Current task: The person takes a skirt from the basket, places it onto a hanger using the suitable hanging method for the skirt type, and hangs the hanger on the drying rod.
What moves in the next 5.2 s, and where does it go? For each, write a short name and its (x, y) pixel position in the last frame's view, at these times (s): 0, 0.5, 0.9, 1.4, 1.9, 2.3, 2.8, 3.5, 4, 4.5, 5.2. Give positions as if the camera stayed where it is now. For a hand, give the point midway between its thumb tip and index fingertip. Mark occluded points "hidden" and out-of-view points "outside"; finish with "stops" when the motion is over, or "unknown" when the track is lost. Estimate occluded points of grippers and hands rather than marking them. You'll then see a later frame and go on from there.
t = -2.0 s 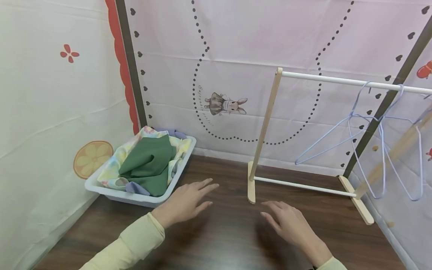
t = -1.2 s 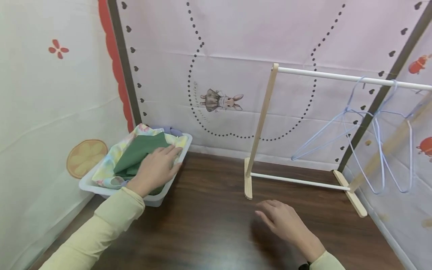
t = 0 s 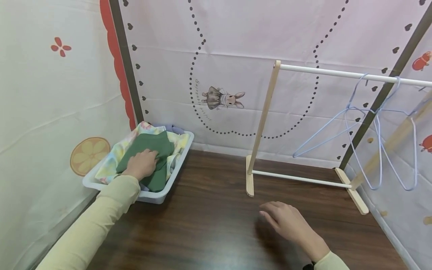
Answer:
green skirt: (151, 156) (158, 162) (163, 159) (184, 163) (199, 173) (208, 185) (216, 207) (226, 225) (227, 233) (230, 224) (242, 212)
left hand: (152, 156) (155, 146) (165, 139) (193, 143) (208, 151) (215, 157) (225, 177) (223, 179) (228, 191) (215, 183) (190, 178)
right hand: (251, 209) (247, 210) (247, 209) (243, 205) (244, 193) (248, 188) (262, 181) (251, 193) (249, 194) (258, 188) (283, 179)

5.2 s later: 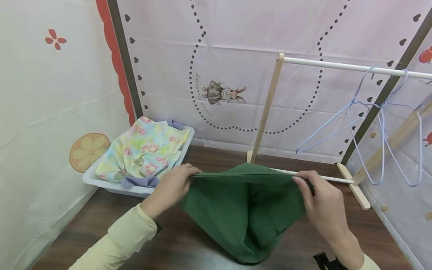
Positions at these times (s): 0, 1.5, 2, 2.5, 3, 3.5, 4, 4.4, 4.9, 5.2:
left hand: (191, 175) (149, 114) (185, 150) (193, 151) (199, 156) (213, 185) unknown
right hand: (285, 176) (355, 170) (287, 181) (277, 173) (273, 173) (258, 189) unknown

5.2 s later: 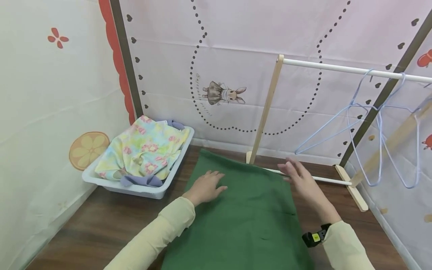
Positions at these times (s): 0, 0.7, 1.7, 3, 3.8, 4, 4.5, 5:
light blue wire hanger: (348, 128) (350, 129) (354, 126) (326, 117) (335, 134) (330, 148) (320, 184) (308, 197)
right hand: (277, 160) (299, 140) (308, 133) (302, 142) (307, 158) (308, 170) (304, 197) (296, 216)

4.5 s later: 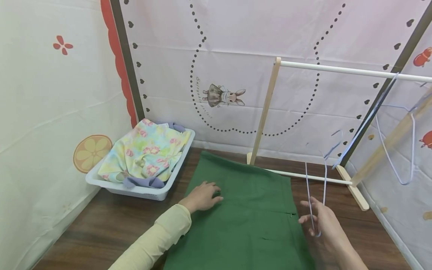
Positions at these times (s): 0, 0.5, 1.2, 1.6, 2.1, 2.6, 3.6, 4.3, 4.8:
light blue wire hanger: (319, 184) (308, 196) (310, 206) (308, 210) (306, 211) (304, 201) (309, 206) (316, 215) (311, 214)
right hand: (304, 197) (296, 215) (296, 230) (295, 237) (298, 226) (302, 190) (305, 193) (311, 207) (305, 206)

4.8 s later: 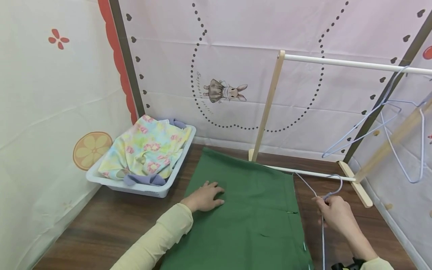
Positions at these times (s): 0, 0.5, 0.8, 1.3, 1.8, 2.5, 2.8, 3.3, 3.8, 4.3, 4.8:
light blue wire hanger: (314, 212) (319, 215) (313, 212) (310, 214) (306, 217) (299, 210) (295, 207) (283, 204) (277, 205) (272, 203) (269, 201)
right hand: (308, 204) (312, 207) (306, 204) (302, 209) (295, 210) (288, 205) (283, 201) (273, 198) (267, 199) (263, 197) (259, 196)

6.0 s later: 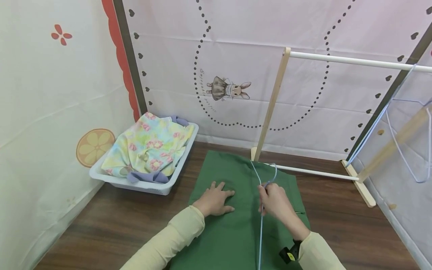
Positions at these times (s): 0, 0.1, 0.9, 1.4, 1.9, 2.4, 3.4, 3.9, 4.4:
green skirt: (244, 214) (244, 214) (245, 214) (255, 212) (264, 216) (265, 218) (259, 193) stops
light blue wire hanger: (261, 200) (258, 200) (261, 192) (274, 174) (280, 166) (280, 166) (261, 138) (253, 138) (256, 138)
right hand: (249, 192) (247, 193) (249, 183) (259, 165) (268, 158) (272, 166) (291, 171) (307, 172) (309, 164)

